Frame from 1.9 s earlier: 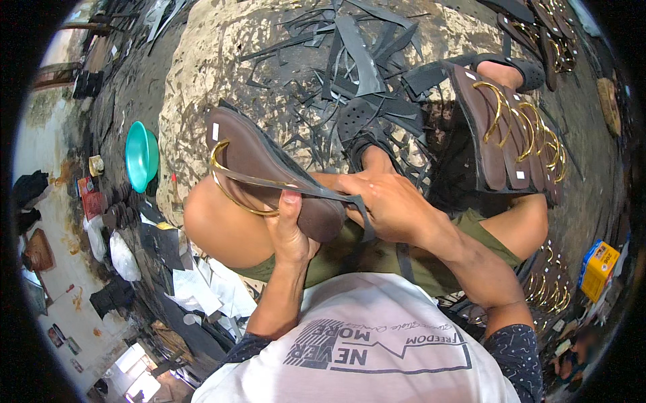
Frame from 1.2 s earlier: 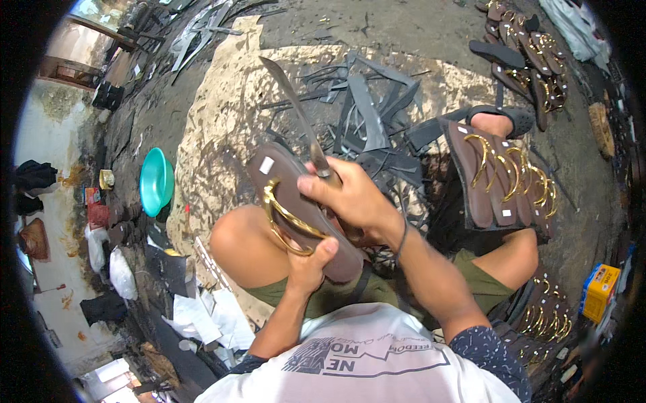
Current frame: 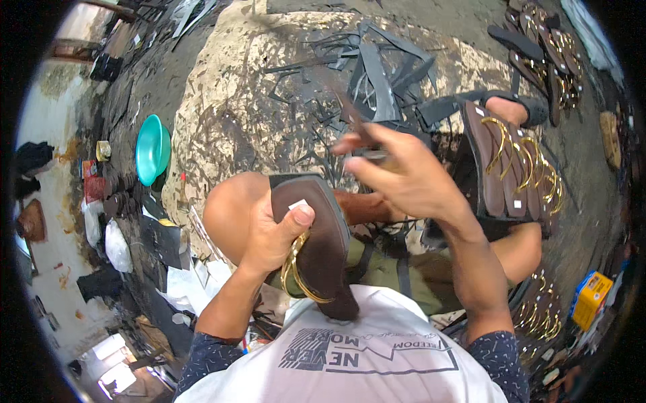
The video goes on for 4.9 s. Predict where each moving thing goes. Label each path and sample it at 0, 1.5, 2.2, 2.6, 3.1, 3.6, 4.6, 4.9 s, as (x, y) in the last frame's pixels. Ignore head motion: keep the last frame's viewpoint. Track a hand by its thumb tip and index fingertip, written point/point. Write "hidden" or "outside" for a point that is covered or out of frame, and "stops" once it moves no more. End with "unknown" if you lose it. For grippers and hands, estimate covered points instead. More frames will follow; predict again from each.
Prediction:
long knife with wooden handle: (348, 111) (369, 207) (474, 136) (527, 225) (473, 222) (446, 222) (380, 222) (350, 221)
brown sandal with gold straps: (316, 245) (305, 182) (406, 113) hidden hidden hidden hidden hidden
brown sandal with gold straps: (486, 158) (486, 158) (486, 158) (468, 156) (463, 155) (459, 154) (336, 237) (341, 252)
brown sandal with gold straps: (510, 166) (510, 166) (510, 166) (510, 166) (508, 161) (502, 160) (497, 156) (497, 156)
brown sandal with gold straps: (530, 171) (530, 171) (530, 171) (530, 171) (538, 177) (531, 172) (519, 163) (519, 163)
gray rubber sheet with attached sandals: (517, 167) (517, 167) (517, 167) (519, 172) (528, 175) (536, 177) (519, 160) (519, 160)
left hand: (310, 210)/(316, 193) (297, 178)/(323, 168) (366, 141)/(391, 142) (482, 178)/(475, 174) (468, 148)/(465, 155) (456, 150)/(452, 153) (327, 198)/(335, 193) (345, 232)/(345, 215)
right hand: (353, 173)/(348, 156) (389, 229)/(384, 206) (449, 147)/(434, 151) (501, 242)/(509, 228) (465, 243)/(470, 236) (443, 172)/(455, 156) (393, 244)/(398, 222) (387, 242)/(383, 220)

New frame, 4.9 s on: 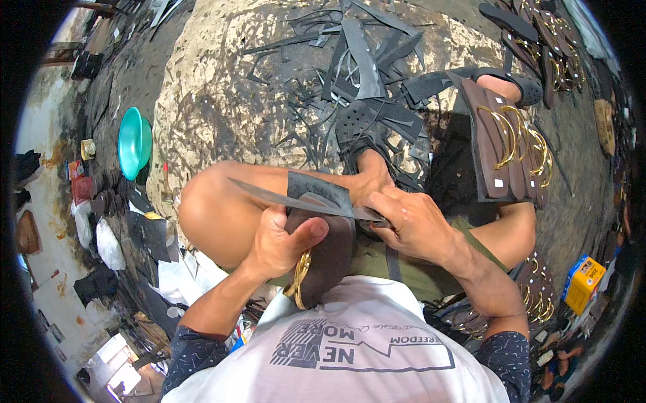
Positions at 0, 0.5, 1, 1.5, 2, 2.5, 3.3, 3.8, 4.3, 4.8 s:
long knife with wooden handle: (333, 210) (327, 191) (362, 189) (313, 182) (271, 164) (278, 87) (307, 186) (295, 195) (344, 157) (308, 132)
brown sandal with gold straps: (321, 247) (336, 245) (283, 159) (273, 181) (274, 191) (290, 196) (292, 250) (315, 253) (275, 147) (276, 167)
left hand: (325, 224)/(326, 204) (318, 230)/(334, 209) (265, 159)/(292, 147) (270, 188)/(289, 174) (274, 199)/(292, 183) (290, 218)/(294, 196) (292, 208)/(310, 209) (329, 235)/(334, 219) (278, 140)/(290, 135) (301, 171)/(305, 156)
right hand: (373, 230)/(368, 207) (373, 206)/(360, 185) (372, 208)/(372, 187) (333, 207)/(320, 176) (299, 176)/(295, 163) (264, 123)/(277, 120) (341, 210)/(334, 183) (354, 201)/(328, 188) (355, 192)/(354, 159) (324, 177)/(323, 163)

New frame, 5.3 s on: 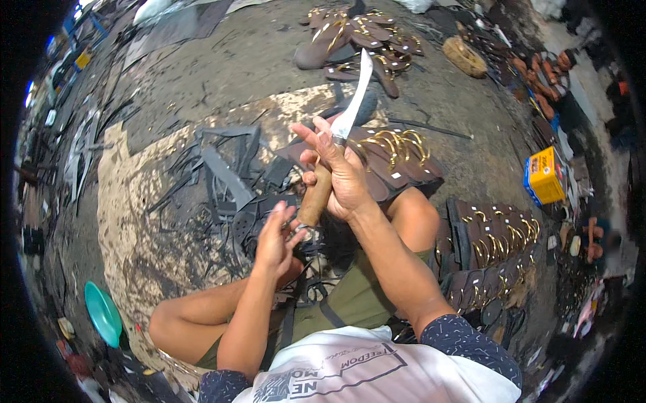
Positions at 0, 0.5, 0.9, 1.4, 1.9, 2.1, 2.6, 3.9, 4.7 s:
long knife with wooden handle: (341, 129) (378, 220) (337, 237) (297, 202) (259, 168) (232, 199) (250, 290) hidden (219, 298)
brown sandal with gold straps: (371, 166) (312, 199) (279, 215) (270, 231) (242, 268) (249, 290) (266, 335) (287, 324) (222, 295)
brown sandal with gold straps: (349, 176) (349, 179) (327, 180) (314, 192) (324, 191) stops
gray rubber sheet with attached sandals: (394, 159) (375, 170) (360, 172) (353, 178) (361, 168) stops
left hand: (275, 206)/(288, 203) (314, 183)/(315, 186) (291, 181)/(301, 190) (278, 194)/(283, 197) (237, 252)/(248, 249) (203, 250)/(230, 248) (200, 294)/(221, 291) (239, 327)/(245, 309) (212, 307)/(228, 296)
right hand: (320, 140)/(312, 128) (377, 250)/(376, 241) (340, 253)/(349, 242) (304, 222)/(303, 213) (252, 180)/(253, 192) (231, 243)/(237, 231) (278, 298)/(265, 282) (265, 281)/(242, 272) (259, 301)/(236, 288)

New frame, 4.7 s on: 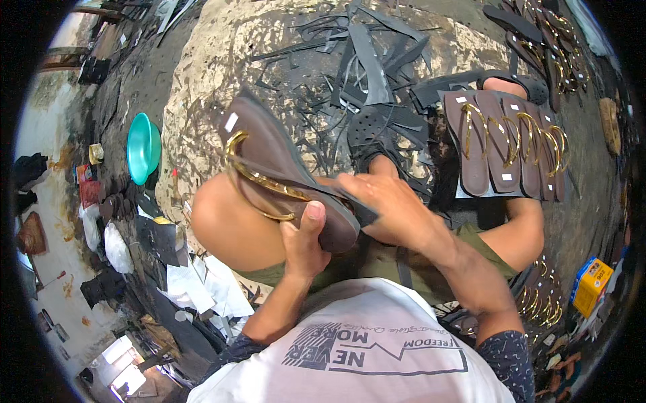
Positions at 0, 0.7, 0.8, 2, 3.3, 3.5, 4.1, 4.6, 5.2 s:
long knife with wooden handle: (308, 185) (271, 136) (267, 113) (282, 171) (329, 225) (370, 123) hidden hidden (537, 190)
brown sandal with gold straps: (288, 173) (277, 162) (279, 158) (306, 247) (347, 263) (375, 269) (361, 245) (417, 156) hidden
brown sandal with gold straps: (469, 143) (469, 143) (469, 143) (469, 143) (469, 143) (469, 143) (469, 143) (469, 143) (462, 113)
left hand: (303, 198)/(320, 188) (283, 181)/(307, 167) (302, 191)/(317, 178) (276, 197)/(290, 182) (364, 266)/(368, 238) (386, 271)/(383, 258) (381, 260)/(377, 219) (316, 73)/(306, 61) (461, 137)/(452, 131)
right hand: (352, 213)/(337, 185) (294, 156)/(300, 136) (283, 131)/(291, 116) (317, 200)/(311, 171) (371, 232)/(356, 210) (374, 167)/(376, 149) (463, 167)/(457, 161) (478, 144)/(470, 142) (516, 202)/(521, 190)

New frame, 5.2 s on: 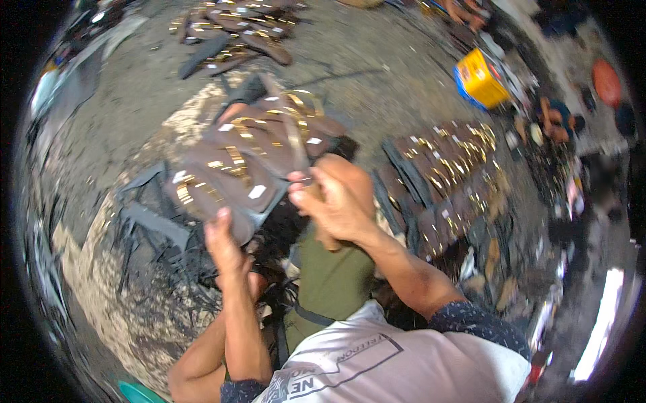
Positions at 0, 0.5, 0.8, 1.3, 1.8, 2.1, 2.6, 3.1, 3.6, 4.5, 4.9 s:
long knife with wooden handle: (301, 161) (263, 231) (269, 253) hidden hidden hidden (159, 305) (239, 342) (185, 364) (204, 380) (137, 219)
brown sandal with gold straps: (207, 201) (217, 249) (203, 244) (190, 245) (182, 260) (174, 296) (188, 368) (209, 391) (195, 395) (213, 401) (157, 353)
gray rubber sheet with attached sandals: (260, 156) (233, 178) (217, 176) (204, 180) (207, 172) (183, 192) (177, 201) stops
left hand: (226, 212)/(225, 208) (217, 238)/(233, 237) (201, 236)/(221, 229) (200, 236)/(219, 232) (191, 263)/(211, 255) (192, 309)/(215, 311) (155, 353)/(170, 334) (178, 379)/(188, 362) (189, 381)/(194, 359) (222, 376)/(225, 355) outside/(159, 370)
right hand: (295, 197)/(295, 178) (281, 255)/(280, 239) (277, 257)/(283, 240) (239, 239)/(240, 225) (188, 230)/(190, 218) (162, 254)/(170, 251) (193, 340)/(186, 314) (253, 339)/(236, 336) (210, 352)/(189, 347) (208, 353)/(201, 352) (205, 296)/(173, 279)

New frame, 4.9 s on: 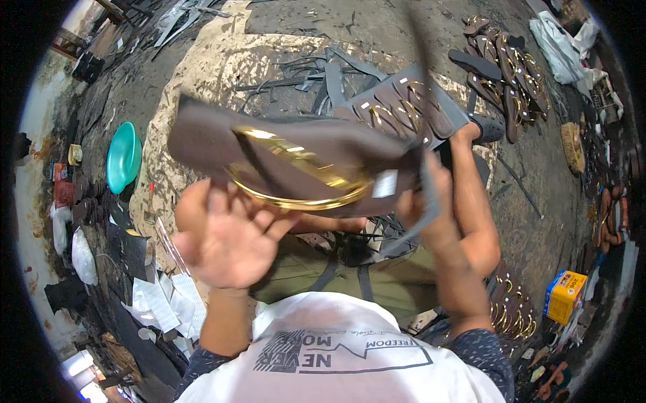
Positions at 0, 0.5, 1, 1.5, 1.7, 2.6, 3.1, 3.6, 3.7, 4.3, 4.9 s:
long knife with wooden handle: (426, 101) (335, 238) (257, 194) (256, 69) (300, 120) (264, 212) (379, 126) (328, 185) (322, 193) (509, 121) (419, 175)
brown sandal with gold straps: (298, 163) (262, 208) (258, 209) (261, 214) (284, 216) (284, 257) (257, 182) (277, 181) (271, 185) (496, 65) hidden
gray rubber sheet with attached sandals: (399, 109) (399, 109) (399, 109) (399, 109) (399, 109) (399, 109) (399, 109) (399, 109) (399, 109) (395, 121) (393, 125)
left hand: (188, 217)/(241, 169) (260, 206)/(276, 203) (260, 216)/(272, 205) (273, 238)/(275, 220) (255, 215)/(272, 198) (299, 241)/(297, 228) (282, 173)/(306, 161) (286, 174)/(303, 168) (282, 180)/(301, 173) (351, 140)/(351, 143) (354, 129)/(349, 143)
right hand: (377, 191)/(380, 153) (349, 253)/(343, 235) (284, 212)/(278, 193) (246, 108)/(253, 103) (279, 177)/(288, 168) (309, 229)/(296, 203) (344, 174)/(345, 165) (336, 209)/(342, 194) (330, 210)/(336, 198) (501, 104)/(485, 102) (416, 193)/(415, 190)

